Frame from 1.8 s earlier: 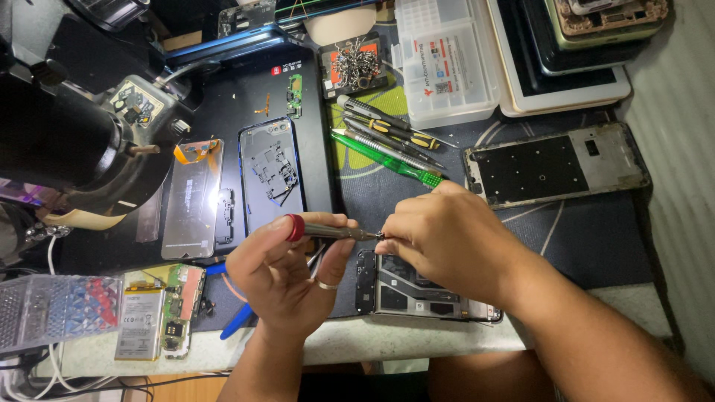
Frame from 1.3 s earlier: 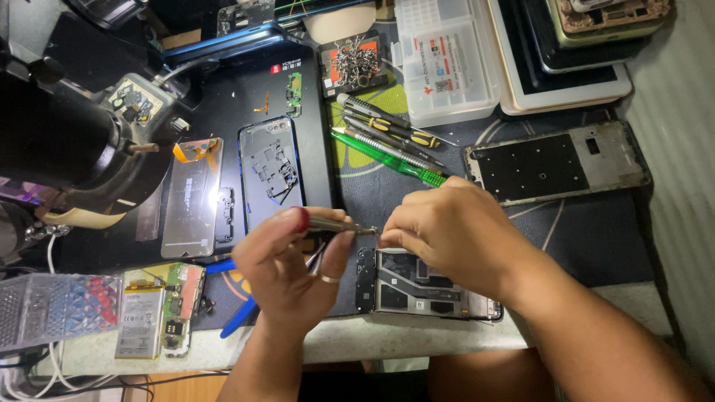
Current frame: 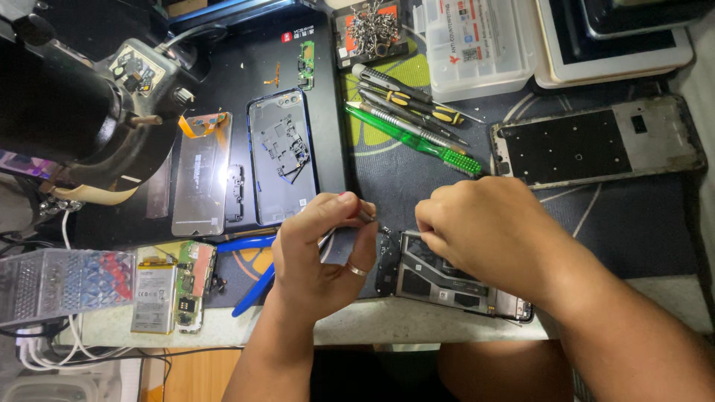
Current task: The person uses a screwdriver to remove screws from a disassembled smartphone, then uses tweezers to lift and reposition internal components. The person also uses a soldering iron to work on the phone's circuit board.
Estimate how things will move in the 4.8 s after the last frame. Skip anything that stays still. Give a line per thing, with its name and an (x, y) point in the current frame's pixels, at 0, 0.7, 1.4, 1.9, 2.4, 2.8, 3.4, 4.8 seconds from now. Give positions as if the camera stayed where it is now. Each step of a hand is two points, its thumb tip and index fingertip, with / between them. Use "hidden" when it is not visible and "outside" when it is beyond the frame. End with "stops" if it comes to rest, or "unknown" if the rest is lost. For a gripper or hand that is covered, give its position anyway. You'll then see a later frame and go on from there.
red-capped precision screwdriver: (366, 214) (379, 225) (380, 222) (381, 223) (374, 220) (369, 219) (371, 220) (362, 228)
left hand: (374, 222)/(343, 195) (381, 237)/(364, 213) (376, 236)/(362, 215) (378, 232)/(368, 208) (398, 235)/(354, 199) (376, 236)/(350, 214) (375, 234)/(357, 209) (383, 241)/(341, 208)
right hand: (418, 238)/(427, 229) (421, 235)/(428, 227) (419, 238)/(429, 227) (420, 237)/(429, 229) (421, 239)/(430, 227) (420, 239)/(429, 227) (419, 240)/(429, 227) (401, 249)/(402, 230)

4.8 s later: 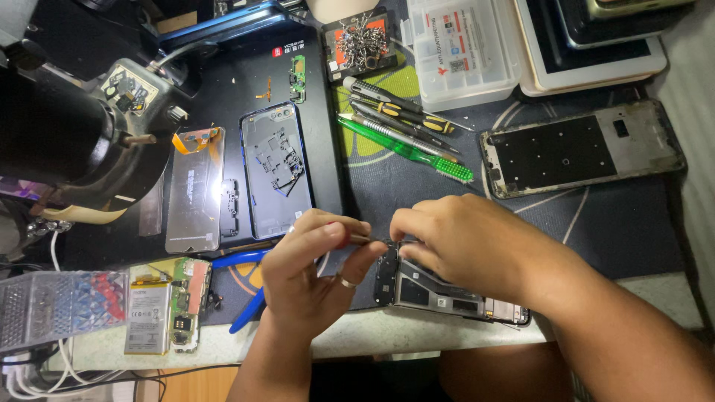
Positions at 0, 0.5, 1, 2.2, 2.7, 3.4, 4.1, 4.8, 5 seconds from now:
red-capped precision screwdriver: (359, 239) (344, 229) (342, 224) (343, 228) (358, 226) (390, 241) stops
left hand: (380, 250)/(338, 219) (373, 242)/(306, 214) (369, 234)/(303, 208) (373, 241)/(308, 213) (375, 239)/(337, 206) (396, 252)/(378, 226) (400, 244)/(380, 216) (395, 247)/(372, 225) (386, 247)/(372, 231)
right hand: (398, 258)/(398, 238) (397, 256)/(403, 239) (386, 243)/(401, 229) (397, 246)/(405, 238) (398, 241)/(383, 221) (411, 247)/(412, 236) stops

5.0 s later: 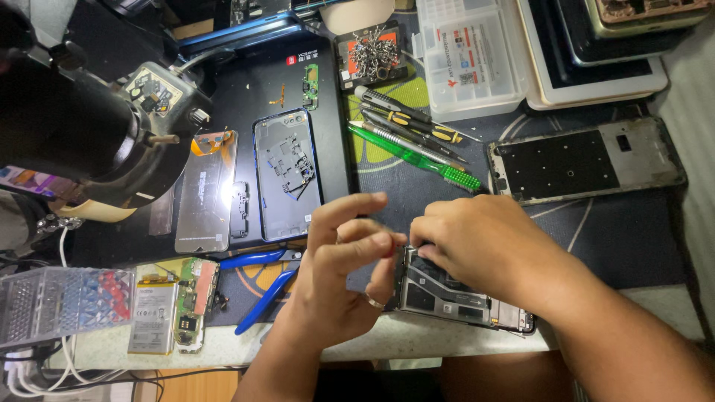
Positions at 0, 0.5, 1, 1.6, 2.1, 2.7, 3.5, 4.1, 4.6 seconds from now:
red-capped precision screwdriver: (394, 246) (392, 250) (397, 249) (403, 245) (378, 235) (393, 235) (396, 239) (393, 234) (403, 242)
left hand: (392, 253)/(380, 236) (394, 260)/(381, 239) (394, 260)/(383, 241) (402, 255)/(389, 228) (392, 248)/(355, 212) (406, 251)/(382, 217) (404, 249)/(384, 221) (402, 247)/(381, 217) (407, 251)/(390, 223)

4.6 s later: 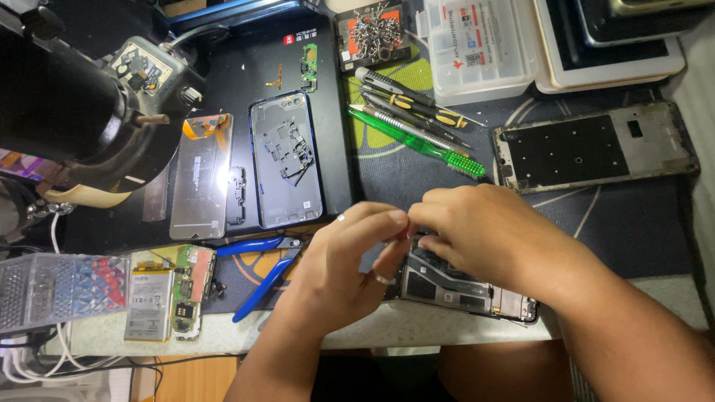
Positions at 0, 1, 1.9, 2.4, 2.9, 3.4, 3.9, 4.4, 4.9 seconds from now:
red-capped precision screwdriver: (404, 230) (371, 220) (370, 211) (403, 232) (417, 237) (425, 237) (431, 238) (415, 238) (411, 246)
opened smartphone with exposed flex cables: (459, 278) (458, 276) (463, 275) (483, 283) stops
left hand: (408, 239)/(391, 210) (390, 238)/(341, 202) (393, 229)/(360, 185) (411, 250)/(397, 213) (418, 255)/(413, 220) (409, 256)/(419, 228) (398, 257)/(428, 226) (416, 248)/(412, 219) (428, 252)/(408, 228)
right hand: (419, 247)/(420, 229) (403, 250)/(401, 227) (413, 250)/(413, 225) (450, 238)/(465, 232) (444, 237)/(455, 230) (446, 239)/(459, 231) (448, 238)/(459, 230) (441, 243)/(449, 227) (425, 249)/(414, 227)

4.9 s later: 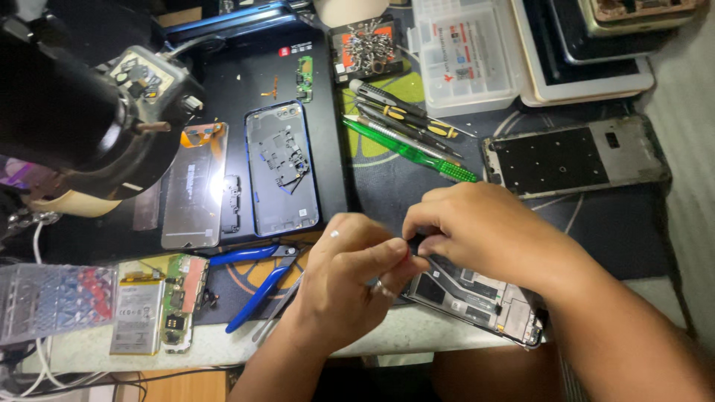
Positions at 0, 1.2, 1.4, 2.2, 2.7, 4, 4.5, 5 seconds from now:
red-capped precision screwdriver: (406, 252) (411, 249) (414, 252) (417, 248) (422, 249) (375, 232) (382, 229) (408, 235)
left hand: (422, 259)/(403, 235) (421, 269)/(403, 233) (419, 264)/(408, 238) (417, 259)/(408, 236) (414, 264)/(414, 240) (385, 246)/(350, 209) (387, 246)/(353, 212) (403, 247)/(398, 220)
right hand: (418, 256)/(407, 235) (421, 256)/(406, 244) (420, 256)/(405, 243) (422, 257)/(407, 243) (419, 254)/(403, 245) (409, 252)/(405, 239) (403, 245)/(397, 235) (428, 257)/(409, 232)

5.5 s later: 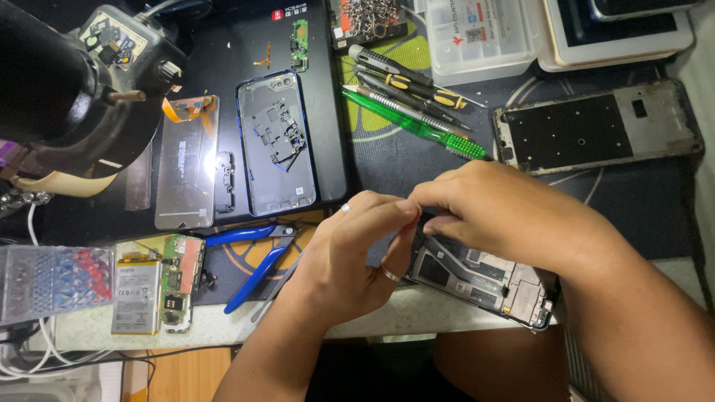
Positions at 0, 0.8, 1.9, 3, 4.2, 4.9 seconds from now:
red-capped precision screwdriver: (416, 214) (406, 217) (410, 218) (417, 222) (384, 212) (371, 202)
left hand: (414, 225)/(399, 199) (423, 228)/(408, 192) (409, 233)/(396, 205) (424, 241)/(406, 206) (401, 226)/(358, 191) (393, 215)/(341, 182)
right hand: (426, 238)/(408, 213) (431, 234)/(418, 212) (426, 235)/(409, 212) (422, 239)/(414, 217) (418, 233)/(402, 206) (412, 216)/(415, 201)

